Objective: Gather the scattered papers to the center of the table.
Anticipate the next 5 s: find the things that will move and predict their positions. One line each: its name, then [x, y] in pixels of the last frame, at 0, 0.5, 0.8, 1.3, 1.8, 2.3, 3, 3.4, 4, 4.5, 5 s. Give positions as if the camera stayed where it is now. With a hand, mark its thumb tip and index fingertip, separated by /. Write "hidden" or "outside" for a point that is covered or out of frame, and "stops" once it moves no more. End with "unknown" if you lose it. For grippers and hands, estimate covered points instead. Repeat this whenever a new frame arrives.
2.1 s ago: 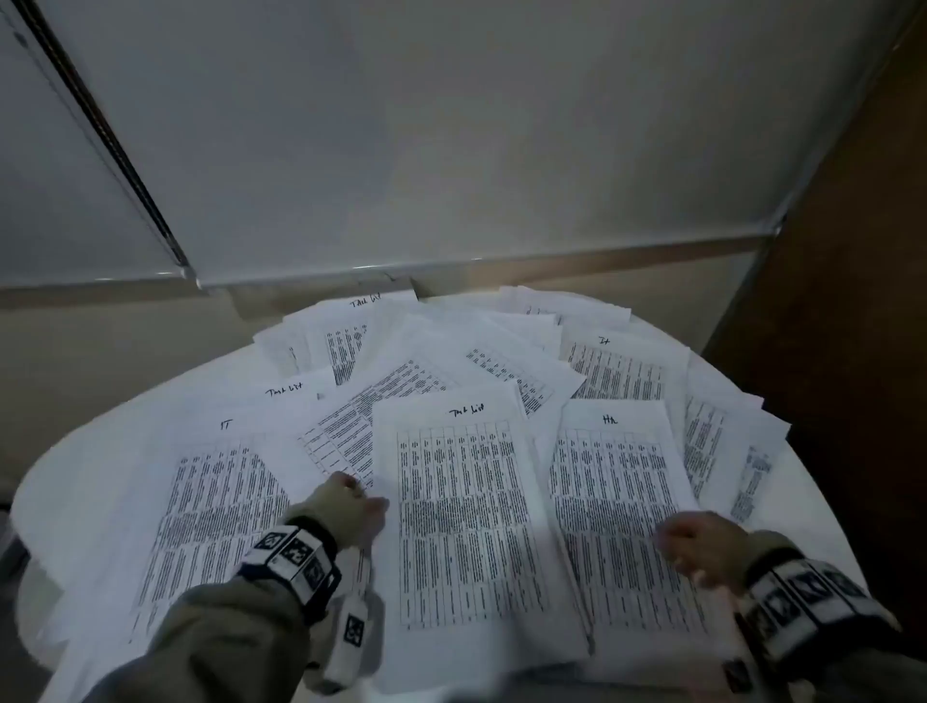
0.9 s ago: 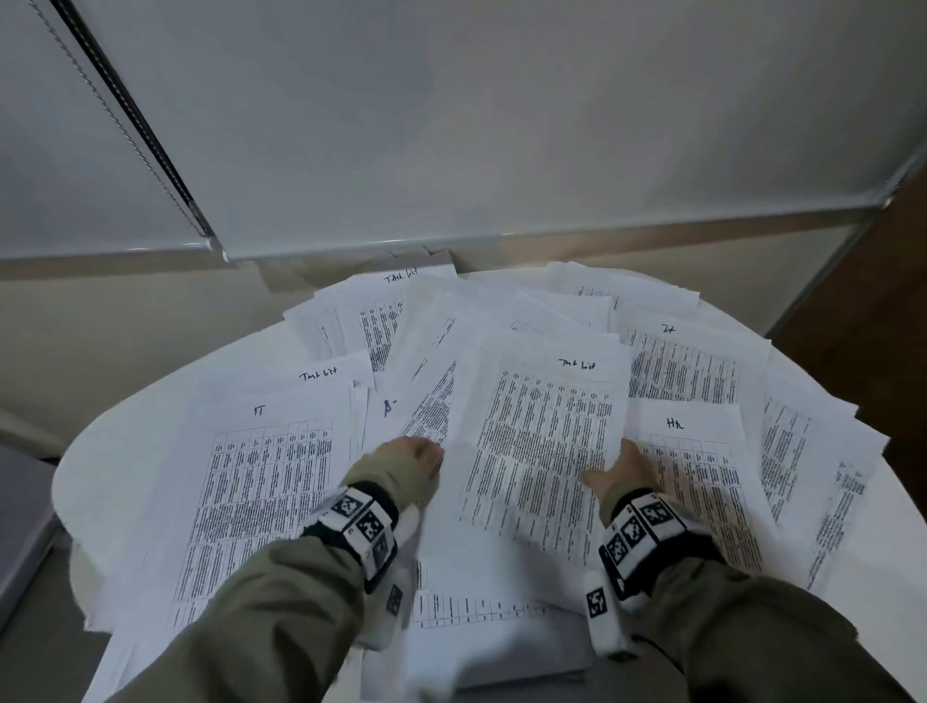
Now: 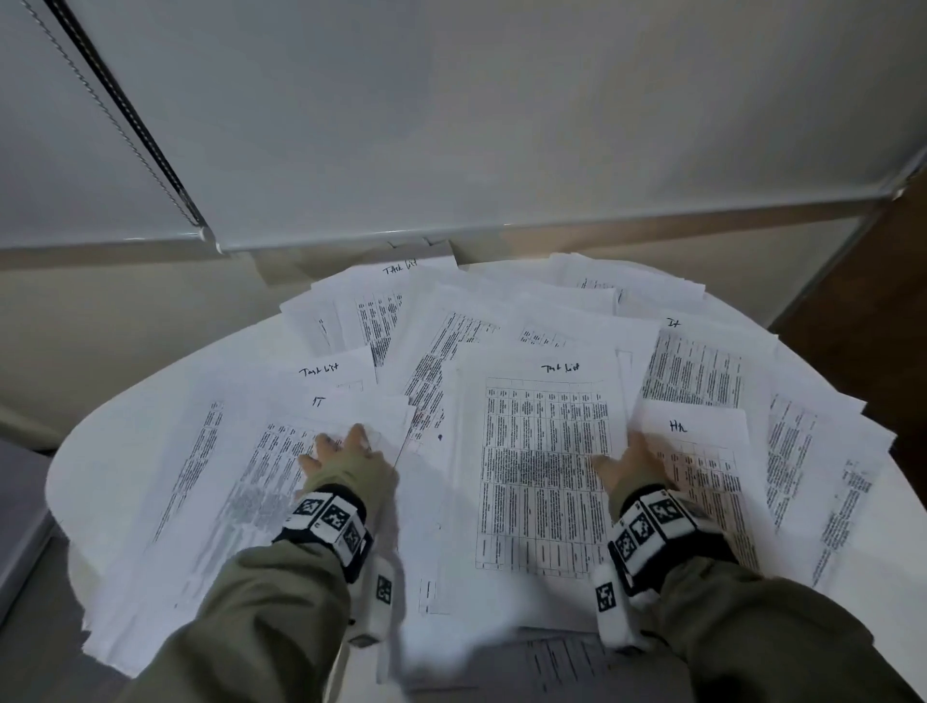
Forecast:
stack of papers headed IT: [287, 507] [341, 519] [340, 518] [339, 514] [300, 371] [503, 420] [530, 454] [516, 438] [546, 465] [514, 502] [511, 477]
left hand: [373, 466]/[368, 445] [291, 486]/[210, 466] [287, 473]/[197, 495] [272, 495]/[223, 502] [215, 357]/[194, 351] [423, 397]/[391, 387] [483, 450]/[455, 431] [455, 427]/[425, 400] [423, 454]/[400, 433] [445, 450]/[417, 444] [433, 451]/[415, 424]
right hand: [592, 459]/[626, 436] [579, 467]/[619, 442] [572, 465]/[611, 441] [569, 465]/[606, 443] [570, 461]/[611, 438] [612, 426]/[604, 459] [588, 456]/[620, 437] [573, 455]/[599, 439] [625, 472]/[642, 446] [563, 460]/[595, 430] [554, 451]/[590, 429]

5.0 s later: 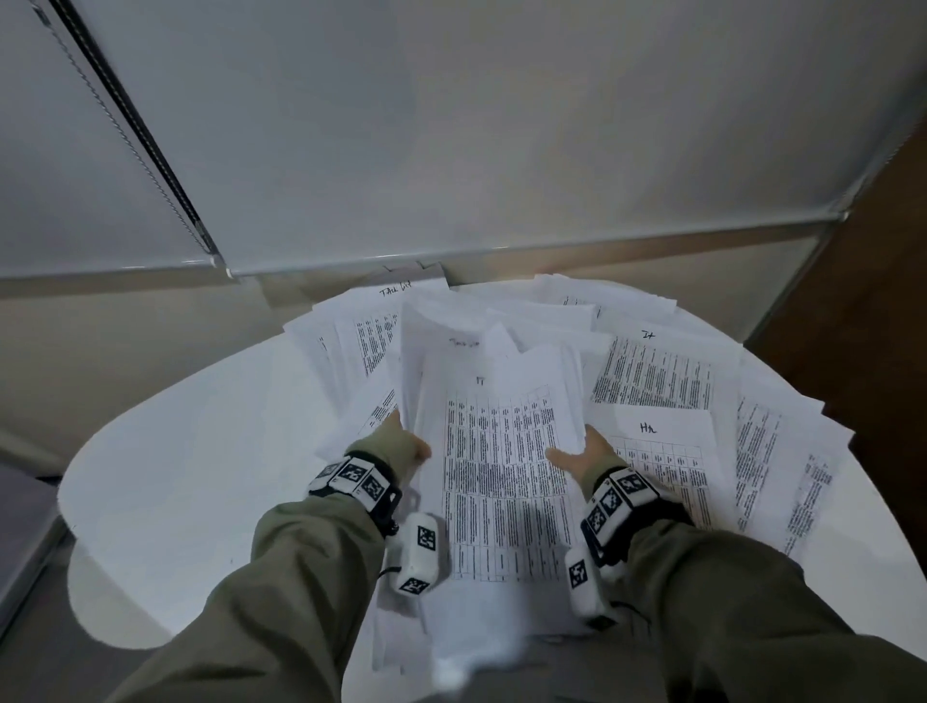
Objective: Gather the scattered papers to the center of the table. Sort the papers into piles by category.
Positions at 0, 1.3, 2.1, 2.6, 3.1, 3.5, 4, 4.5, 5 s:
stack of papers headed IT: [500, 478] [461, 321] [445, 300] [453, 431] [435, 423] [442, 437] [416, 439] [421, 501] hidden
unlabelled printed table sheets: [411, 361] [411, 361] [411, 361] [550, 399] [547, 392] [543, 391] [533, 304] [512, 317] [461, 441]
left hand: [425, 452]/[409, 429] [415, 297]/[372, 282] [393, 330]/[371, 328] [411, 435]/[379, 443] [400, 441]/[366, 448] [396, 452]/[366, 459] [373, 461]/[346, 455] [395, 458]/[353, 465] [390, 429]/[363, 450]
right hand: [538, 450]/[572, 433] [506, 306]/[557, 287] [572, 393]/[618, 384] [552, 439]/[561, 452] [566, 461]/[570, 431] [533, 447]/[564, 436] [618, 349]/[617, 315] [593, 358]/[607, 330] [522, 426]/[527, 405]

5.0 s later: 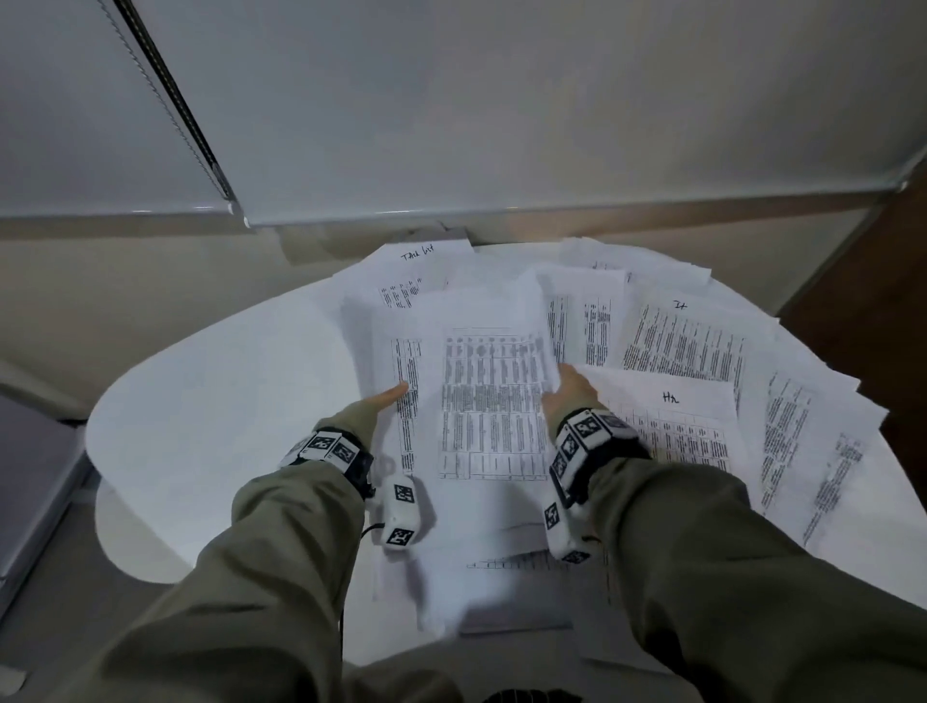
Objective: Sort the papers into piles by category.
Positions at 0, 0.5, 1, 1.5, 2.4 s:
unlabelled printed table sheets: [485, 403] [454, 417] [430, 372] [488, 241] [456, 255]
left hand: [415, 388]/[385, 408] [429, 413]/[397, 422] [396, 399]/[369, 395] [440, 276]/[376, 274] [440, 253]/[389, 251]
right hand: [548, 391]/[553, 371] [526, 403]/[523, 367] [518, 374]/[563, 335] [543, 268]/[566, 257] [478, 172]/[563, 4]

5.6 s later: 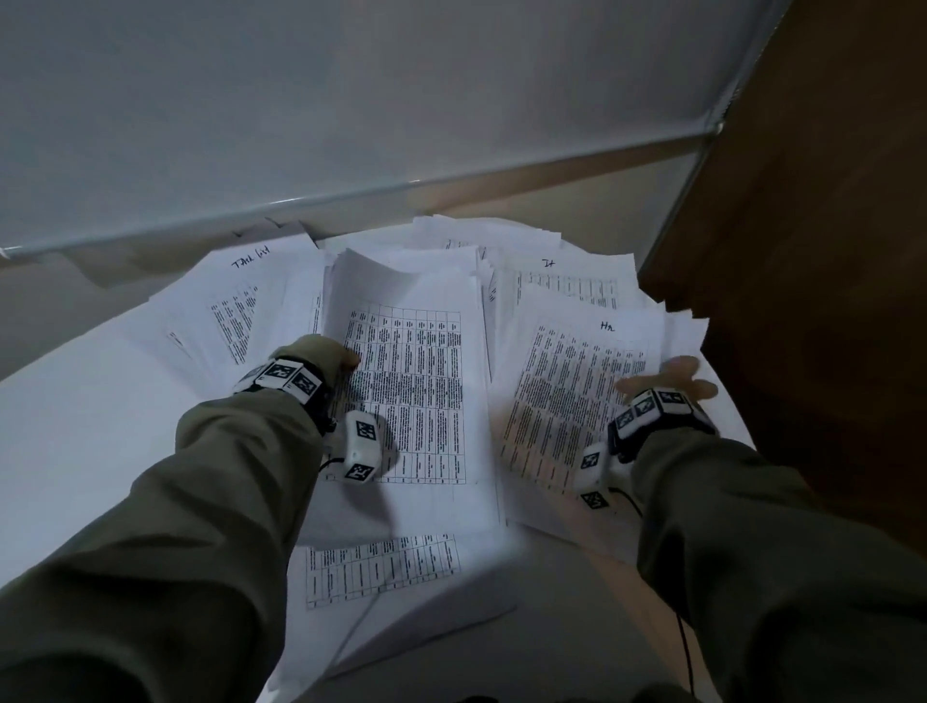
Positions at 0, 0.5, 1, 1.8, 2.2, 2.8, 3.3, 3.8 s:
papers headed HR: hidden [533, 396] [352, 264] [331, 468] [327, 463] [240, 363] [230, 293] [206, 429]
loose bunch of printed sheets: hidden hidden hidden [366, 301] [366, 301] hidden hidden [369, 336]

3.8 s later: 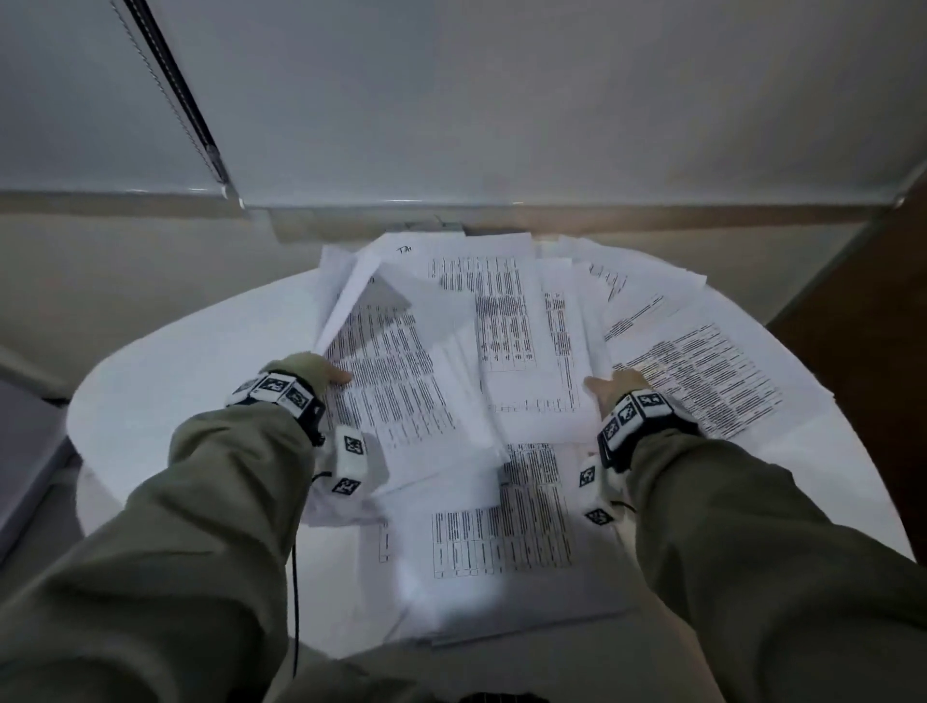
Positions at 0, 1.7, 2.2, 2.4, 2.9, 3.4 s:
papers headed HR: [398, 380] [418, 393] [423, 397] hidden hidden hidden
loose bunch of printed sheets: [521, 333] [621, 197] [630, 85] [546, 159] [514, 218] [597, 84]
left hand: [359, 371]/[325, 381] [363, 399]/[332, 380] [366, 399]/[343, 384] unknown
right hand: [582, 381]/[599, 393] [697, 267]/[705, 263] [767, 66]/[803, 61] [742, 3]/outside [556, 287]/[582, 268] [627, 142]/[667, 160]

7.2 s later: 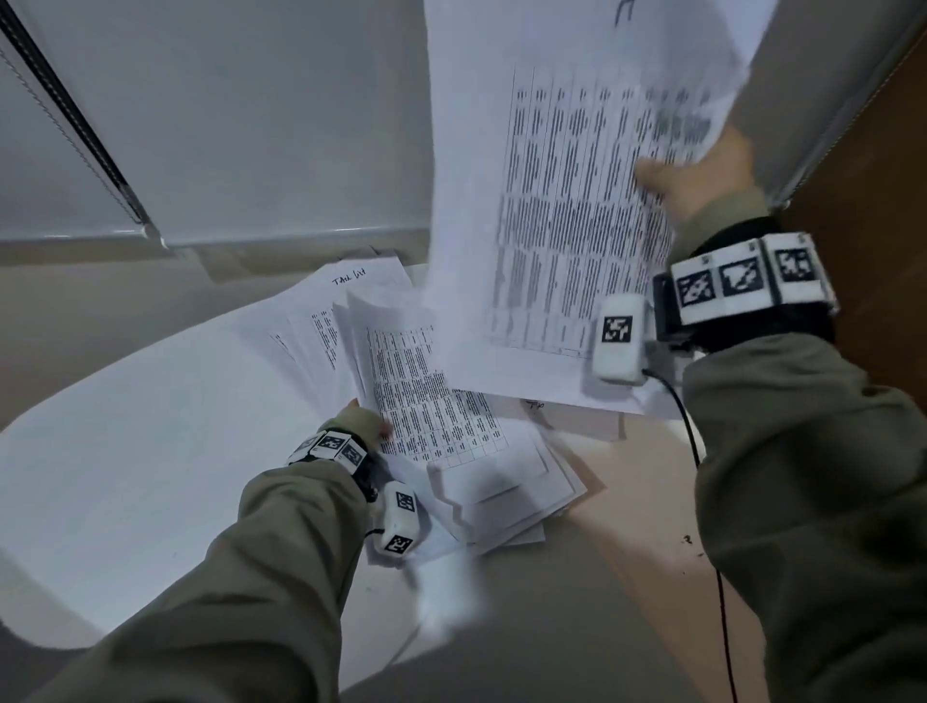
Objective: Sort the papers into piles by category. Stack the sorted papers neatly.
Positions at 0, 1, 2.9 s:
printed sheets marked IT: [587, 203] [454, 443] [431, 326]
left hand: [395, 423]/[365, 410] [387, 428]/[368, 414] [402, 296]/[365, 273]
right hand: [651, 153]/[697, 140] [475, 394]/[506, 359] [328, 252]/[334, 155]

